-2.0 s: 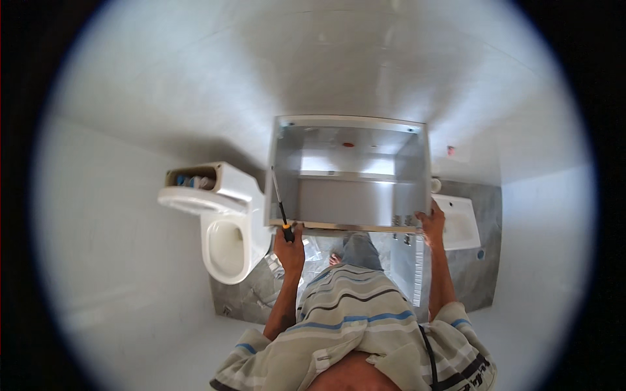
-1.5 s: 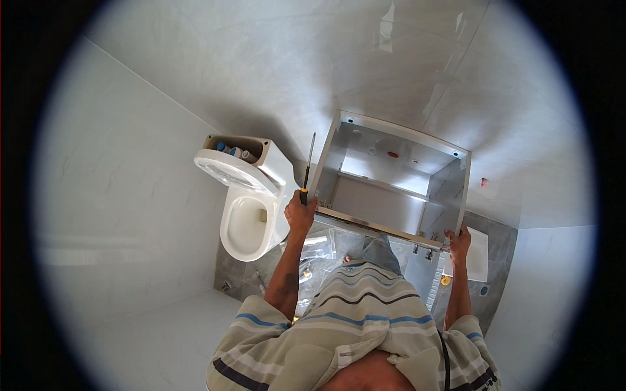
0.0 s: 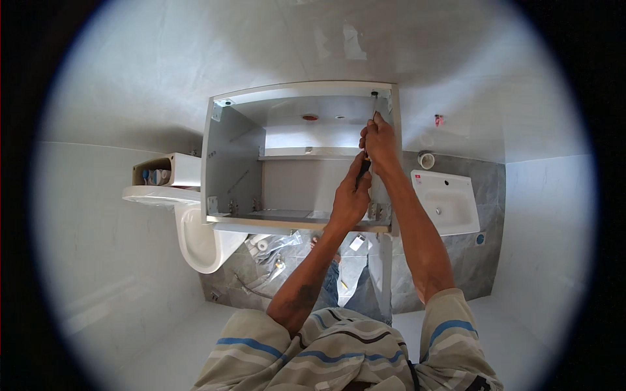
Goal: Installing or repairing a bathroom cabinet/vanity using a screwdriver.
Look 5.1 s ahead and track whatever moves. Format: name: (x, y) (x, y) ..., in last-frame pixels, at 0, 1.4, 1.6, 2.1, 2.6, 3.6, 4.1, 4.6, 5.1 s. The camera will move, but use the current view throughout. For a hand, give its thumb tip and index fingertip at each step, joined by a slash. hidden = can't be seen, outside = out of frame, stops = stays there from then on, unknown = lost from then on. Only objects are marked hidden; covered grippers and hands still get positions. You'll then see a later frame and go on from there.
black and orange screwdriver: (366, 159) (374, 162) (375, 162) (375, 164) (374, 159) (372, 156) (372, 154) (374, 157) (375, 148)
left hand: (371, 176)/(364, 153) (378, 191)/(370, 187) (384, 192)/(379, 190) (383, 196)/(378, 189) (381, 188)/(381, 184) (360, 162)/(377, 167) (381, 172)/(371, 161) (374, 176)/(373, 170) (360, 163)/(376, 155)
right hand: (373, 122)/(368, 117) (376, 124)/(375, 122) (377, 122)/(375, 122) (377, 123)/(376, 120) (376, 119)/(376, 117) (379, 102)/(372, 112) (379, 102)/(369, 111) (383, 107)/(375, 115) (381, 98)/(375, 105)

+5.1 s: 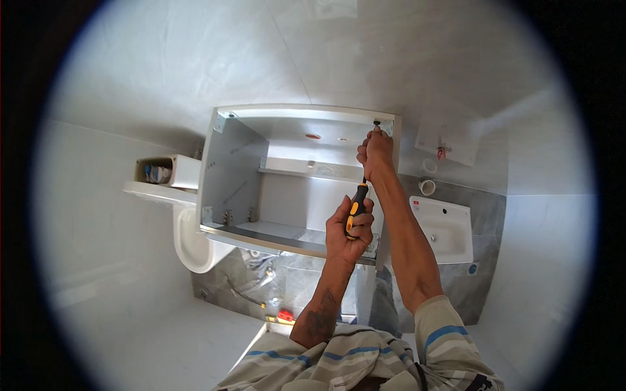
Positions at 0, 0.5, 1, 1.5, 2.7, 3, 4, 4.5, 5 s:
black and orange screwdriver: (364, 182) (365, 188) (365, 192) (363, 185) (259, 204) (227, 180) (231, 165) stops
left hand: (346, 197)/(363, 190) (367, 208)/(356, 187) (362, 209)/(365, 200) (344, 197)/(362, 195) (262, 246)/(268, 240) (227, 210)/(226, 198) (224, 189)/(223, 179) (220, 188)/(232, 184) (231, 192)/(228, 189)
right hand: (378, 128)/(370, 136) (378, 131)/(372, 140) (377, 134)/(372, 142) (378, 126)/(372, 134) (345, 223)/(359, 194) (237, 173)/(241, 165) (238, 127)/(237, 123) (243, 123)/(239, 121) (245, 123)/(239, 123)

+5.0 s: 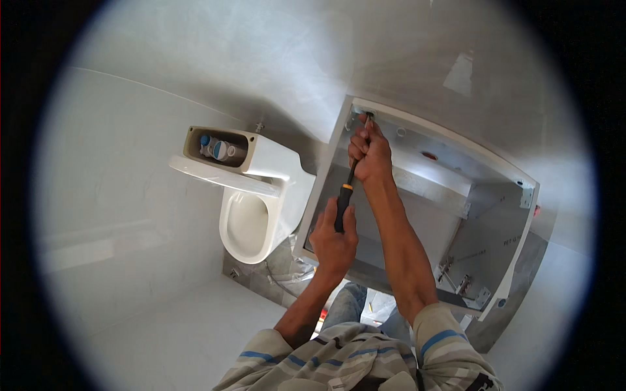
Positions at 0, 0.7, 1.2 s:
left hand: (349, 210)/(339, 202) (350, 212)/(340, 188) (345, 209)/(337, 190)

